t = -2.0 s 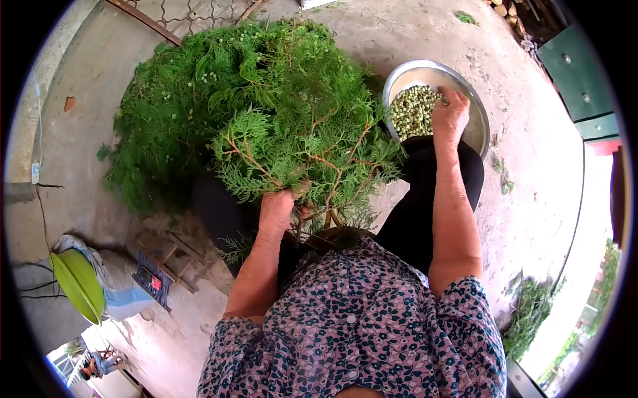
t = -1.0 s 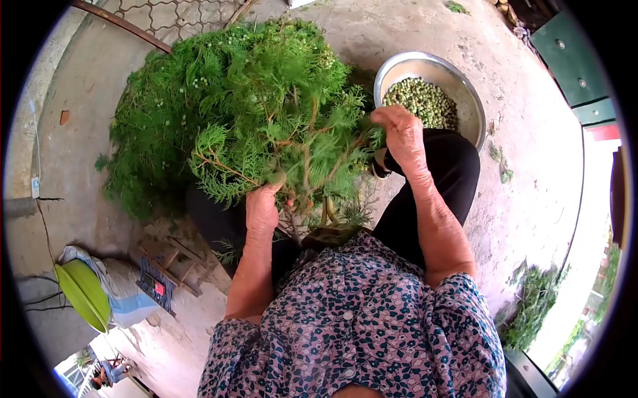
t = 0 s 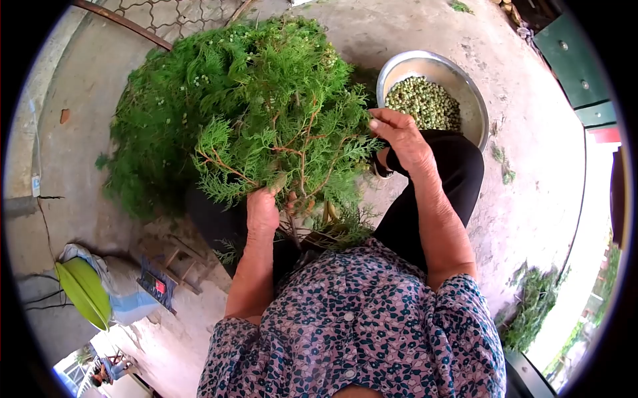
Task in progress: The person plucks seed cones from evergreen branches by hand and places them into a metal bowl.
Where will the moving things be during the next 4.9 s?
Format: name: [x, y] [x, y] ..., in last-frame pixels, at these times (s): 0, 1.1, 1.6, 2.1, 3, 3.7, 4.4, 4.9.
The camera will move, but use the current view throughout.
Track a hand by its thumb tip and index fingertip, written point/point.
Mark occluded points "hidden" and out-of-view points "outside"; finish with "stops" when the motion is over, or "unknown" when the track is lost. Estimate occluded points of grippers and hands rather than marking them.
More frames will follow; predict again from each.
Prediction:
right hand: [371, 123]/[368, 114] [403, 104]/[407, 100] [412, 105]/[413, 95] [360, 121]/[357, 118] [448, 98]/[458, 87] [361, 125]/[361, 118] [448, 97]/[458, 84] [355, 123]/[348, 120]

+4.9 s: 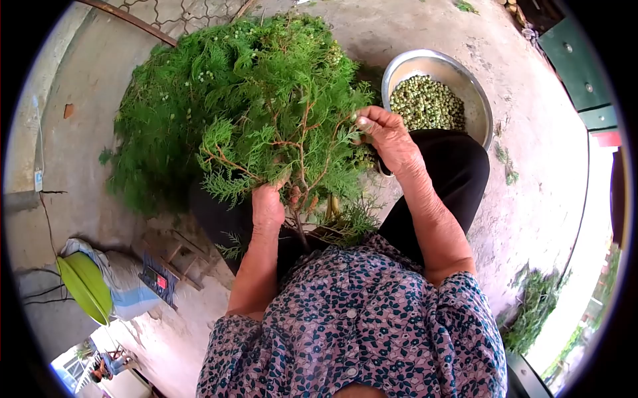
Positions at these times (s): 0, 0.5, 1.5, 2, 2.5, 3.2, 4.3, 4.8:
leafy evergreen branch: [286, 137] [286, 133] [260, 145] [264, 146] [281, 140] [215, 162] [241, 151] [255, 153]
bunch of pale green seed cones: hidden hidden hidden hidden hidden [224, 81] [277, 85] [300, 76]
left hand: [284, 170]/[279, 160] [278, 162]/[283, 165] [253, 167]/[276, 156] [251, 179]/[284, 160] [268, 173]/[296, 166] [225, 187]/[245, 168] [250, 189]/[278, 187] [260, 174]/[295, 175]
right hand: [360, 119]/[353, 116] [374, 106]/[377, 101] [324, 118]/[315, 112] [313, 121]/[312, 119] [367, 97]/[367, 93] [412, 99]/[414, 90] [394, 86]/[396, 83] [325, 137]/[323, 132]

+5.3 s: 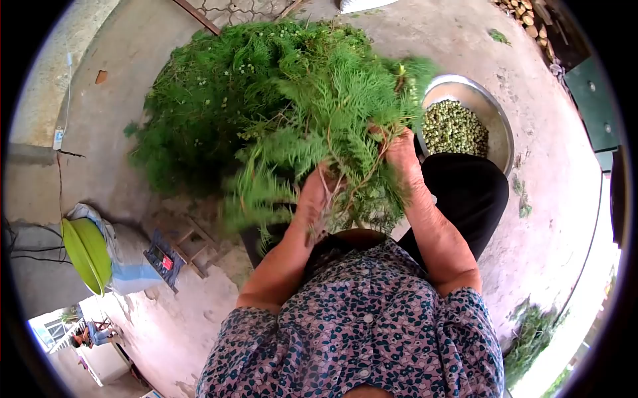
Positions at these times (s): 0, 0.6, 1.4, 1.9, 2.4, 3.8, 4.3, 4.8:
leafy evergreen branch: [334, 134] [381, 117] [378, 109] [358, 113] [333, 101] [264, 157] [295, 147] [277, 130]
bunch of pale green seed cones: [403, 75] [457, 73] [417, 72] [410, 80] [349, 90] [307, 171] [334, 162] [307, 145]
left hand: [329, 159]/[341, 163] [303, 145]/[300, 132] [356, 134]/[318, 85] [298, 136]/[275, 113] [349, 107]/[345, 100] [297, 165]/[281, 161] [328, 157]/[315, 171] [299, 143]/[294, 153]
right hand: [370, 148]/[366, 130] [422, 102]/[434, 110] [389, 125]/[409, 136] [382, 133]/[399, 137] [343, 144]/[362, 150] [359, 126]/[353, 121] [357, 76]/[353, 74] [340, 78]/[336, 77]

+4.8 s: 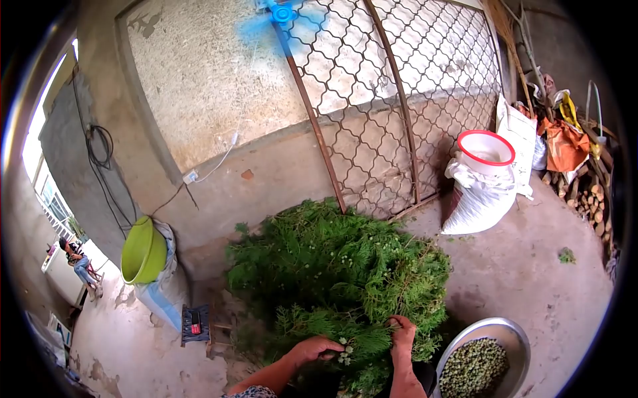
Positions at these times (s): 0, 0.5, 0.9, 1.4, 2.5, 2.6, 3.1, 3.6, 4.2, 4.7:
leafy evergreen branch: [334, 333] [332, 329] [340, 325] [343, 326] [346, 325] [345, 325] [346, 327] [336, 331] [314, 334] [312, 337]
bunch of pale green seed cones: [345, 351] [342, 348] [347, 344] [352, 343] [355, 343] [355, 343] [357, 346] [357, 351] [342, 350] [336, 360]
left hand: [342, 347]/[334, 352] [338, 343]/[327, 346] [339, 347]/[343, 344] [347, 342]/[351, 341] [355, 337]/[353, 340] [355, 337]/[352, 341] [355, 340]/[355, 344] [355, 349]/[348, 356] [330, 352]/[339, 347] [323, 359]/[339, 351]
right hand: [393, 320]/[390, 318] [417, 326]/[419, 320] [431, 328]/[435, 320] [428, 328]/[430, 323] [421, 327]/[419, 325] [421, 328]/[419, 325] [419, 329]/[417, 326] [404, 337]/[404, 335] [340, 354]/[348, 349] [338, 360]/[342, 358]

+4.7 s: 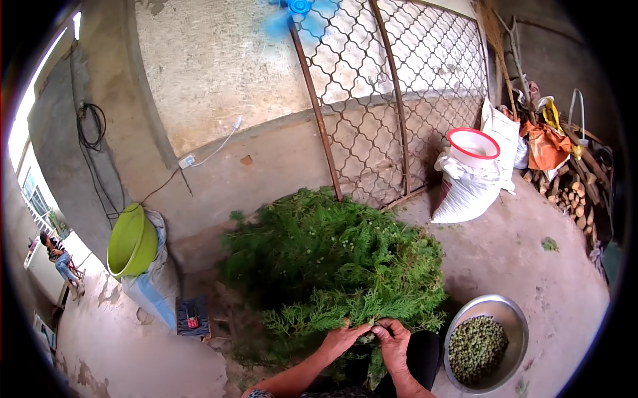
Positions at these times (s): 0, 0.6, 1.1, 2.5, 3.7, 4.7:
bunch of pale green seed cones: [369, 330] [370, 330] [367, 336] [364, 337] [365, 326] [388, 334]
left hand: [351, 334]/[369, 322] [354, 335]/[363, 324] [350, 337]/[357, 334] [360, 340]/[344, 329] [367, 319]/[362, 320] [364, 324]/[362, 323]
right hand: [374, 328]/[377, 325] [380, 327]/[381, 323] [374, 332]/[374, 327] [371, 336]/[370, 331] [390, 323]/[390, 320] [395, 319]/[388, 325]

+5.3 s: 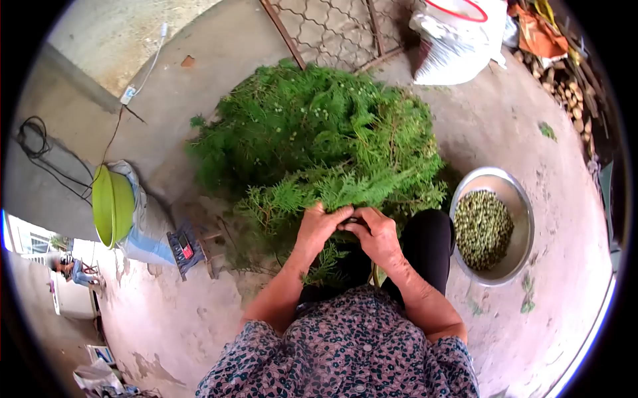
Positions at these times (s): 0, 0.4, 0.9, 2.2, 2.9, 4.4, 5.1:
leafy evergreen branch: [319, 196] [321, 199] [310, 201] [314, 190] [329, 200] [332, 188] [338, 190]
left hand: [349, 210]/[346, 208] [351, 221]/[349, 220] [348, 221]/[341, 223] [338, 202]/[338, 205] [345, 217]/[343, 216] [343, 208]/[337, 205] [352, 210]/[348, 206]
right hand: [353, 225]/[358, 214] [360, 219]/[363, 216] [355, 221]/[361, 216] [360, 213]/[361, 209] [353, 219]/[360, 215] [371, 211]/[365, 209] [352, 224]/[351, 221]

